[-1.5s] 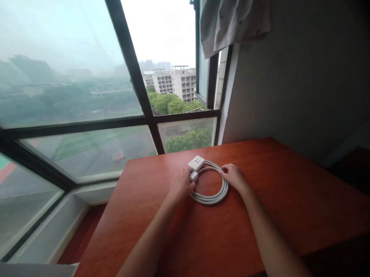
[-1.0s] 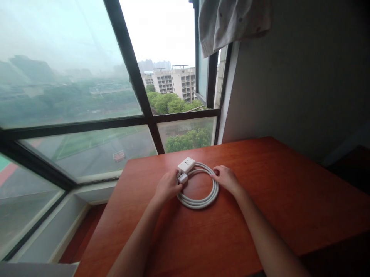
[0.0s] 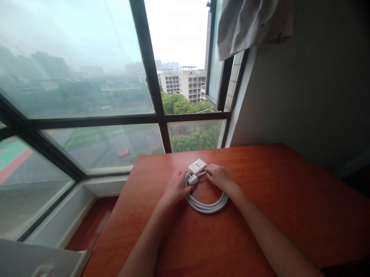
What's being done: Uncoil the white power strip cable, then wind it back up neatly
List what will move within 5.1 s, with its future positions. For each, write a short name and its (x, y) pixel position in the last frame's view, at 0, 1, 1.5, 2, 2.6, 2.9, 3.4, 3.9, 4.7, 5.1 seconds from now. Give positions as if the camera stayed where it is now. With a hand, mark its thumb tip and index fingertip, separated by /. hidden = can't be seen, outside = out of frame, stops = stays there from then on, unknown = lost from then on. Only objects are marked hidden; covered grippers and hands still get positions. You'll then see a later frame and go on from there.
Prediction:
white power strip with cable: (197, 166) (197, 167) (197, 167) (198, 164) (185, 158) (174, 162) (162, 166) (172, 167) (184, 160) (156, 149)
left hand: (191, 187)/(191, 173) (186, 183)/(187, 179) (185, 183)/(186, 178) (185, 174)/(184, 178) (177, 174)/(177, 173) (167, 179)/(167, 177) (152, 182)/(153, 181) (163, 184)/(163, 182) (177, 183)/(177, 178) (167, 176)/(166, 169)
right hand: (208, 173)/(206, 175) (231, 168)/(231, 170) (231, 171)/(231, 172) (233, 166)/(233, 172) (252, 160)/(254, 164) (257, 161)/(258, 164) (265, 163)/(267, 165) (246, 163)/(245, 163) (222, 170)/(220, 176) (213, 186)/(216, 191)

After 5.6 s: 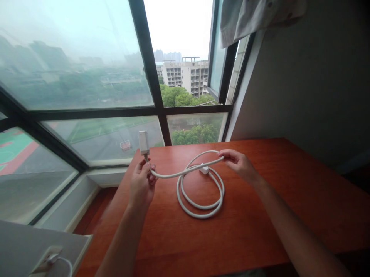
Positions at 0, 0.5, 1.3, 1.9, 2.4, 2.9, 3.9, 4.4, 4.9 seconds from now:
white power strip with cable: (143, 142) (142, 151) (120, 169) (168, 164) (173, 165) (173, 176) (74, 172) (146, 155) (160, 159)
left hand: (154, 162)/(151, 159) (144, 168)/(140, 169) (125, 181)/(122, 187) (169, 177)/(166, 186) (174, 180)/(171, 187) (177, 193)/(175, 198) (87, 186)/(83, 190) (139, 167)/(137, 168) (152, 169)/(150, 169)
right hand: (224, 160)/(219, 156) (177, 151)/(173, 147) (209, 213)/(208, 207) (189, 211)/(187, 212) (228, 170)/(225, 164) (222, 193)/(211, 190) (314, 147)/(315, 152) (283, 161)/(282, 161) (273, 161)/(273, 163)

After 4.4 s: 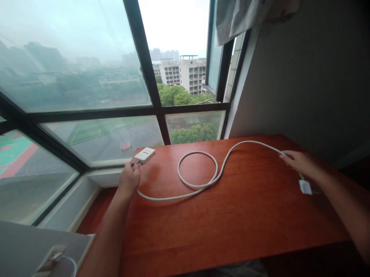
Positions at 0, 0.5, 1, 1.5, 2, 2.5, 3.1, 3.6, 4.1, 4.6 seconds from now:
white power strip with cable: (145, 155) (159, 158) (159, 159) (159, 158) (158, 158) (160, 157) (160, 157) (159, 156) stops
left hand: (139, 166)/(136, 168) (151, 168)/(149, 168) (207, 192)/(206, 188) (203, 181)/(206, 176) (197, 175)/(198, 168) (208, 192)/(218, 186) (215, 206)/(222, 200) (206, 197)/(211, 195) (197, 184)/(200, 183) (194, 183)/(194, 186)
right hand: (280, 157)/(279, 157) (270, 158)/(270, 159) (272, 166)/(271, 168) (257, 169)/(252, 166) (249, 177)/(241, 171) (232, 163)/(231, 163) (233, 156)/(232, 159) (306, 100)/(297, 107) outside/(355, 119) (294, 146)/(290, 145)

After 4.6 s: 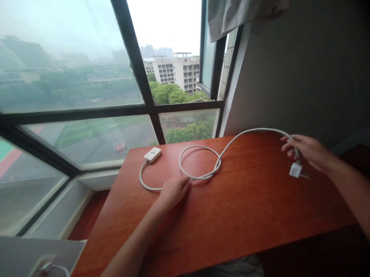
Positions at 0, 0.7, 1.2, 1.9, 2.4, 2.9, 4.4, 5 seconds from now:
white power strip with cable: (153, 155) (154, 155) (153, 161) (153, 154) (162, 146) (185, 151) (181, 155) (180, 161)
left hand: (189, 183)/(189, 186) (199, 191)/(199, 191) (176, 212)/(171, 223) (177, 191)/(176, 187) (181, 185)/(177, 169) (191, 200)/(194, 189) (188, 187)/(192, 200) (183, 181)/(190, 182)
right hand: (286, 142)/(282, 141) (213, 151)/(215, 151) unknown

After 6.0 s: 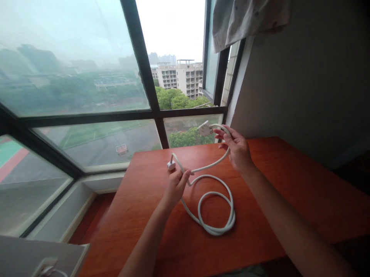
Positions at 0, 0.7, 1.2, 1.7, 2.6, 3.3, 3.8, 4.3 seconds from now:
white power strip with cable: (205, 129) (187, 150) (184, 168) (190, 205) (186, 197) (190, 195) (148, 186) (127, 189)
left hand: (190, 171)/(193, 175) (202, 177)/(203, 176) (204, 178)/(202, 175) (202, 171)/(198, 170) (184, 171)/(183, 176) (195, 209)/(195, 189) (141, 183)/(152, 174) (118, 189)/(128, 177)
right hand: (224, 134)/(222, 126) (195, 134)/(188, 131) (184, 146)/(179, 148) (192, 167)/(189, 171) (193, 166)/(191, 163) (198, 159)/(197, 159) (211, 161)/(210, 156) (240, 152)/(240, 153)

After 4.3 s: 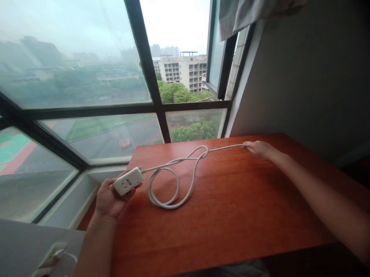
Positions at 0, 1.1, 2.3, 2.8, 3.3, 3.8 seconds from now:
white power strip with cable: (128, 182) (155, 178) (149, 179) (157, 175) (165, 181) (162, 176)
left hand: (120, 182)/(130, 170) (150, 177)/(156, 167) (139, 180)/(148, 171) (153, 176)/(158, 170) (164, 191)/(171, 177) (158, 186)/(163, 171)
right hand: (243, 147)/(243, 148) (193, 161)/(194, 158) (202, 163)/(196, 159) (207, 163)/(211, 159) (201, 176)/(208, 164) (203, 163)/(200, 162)

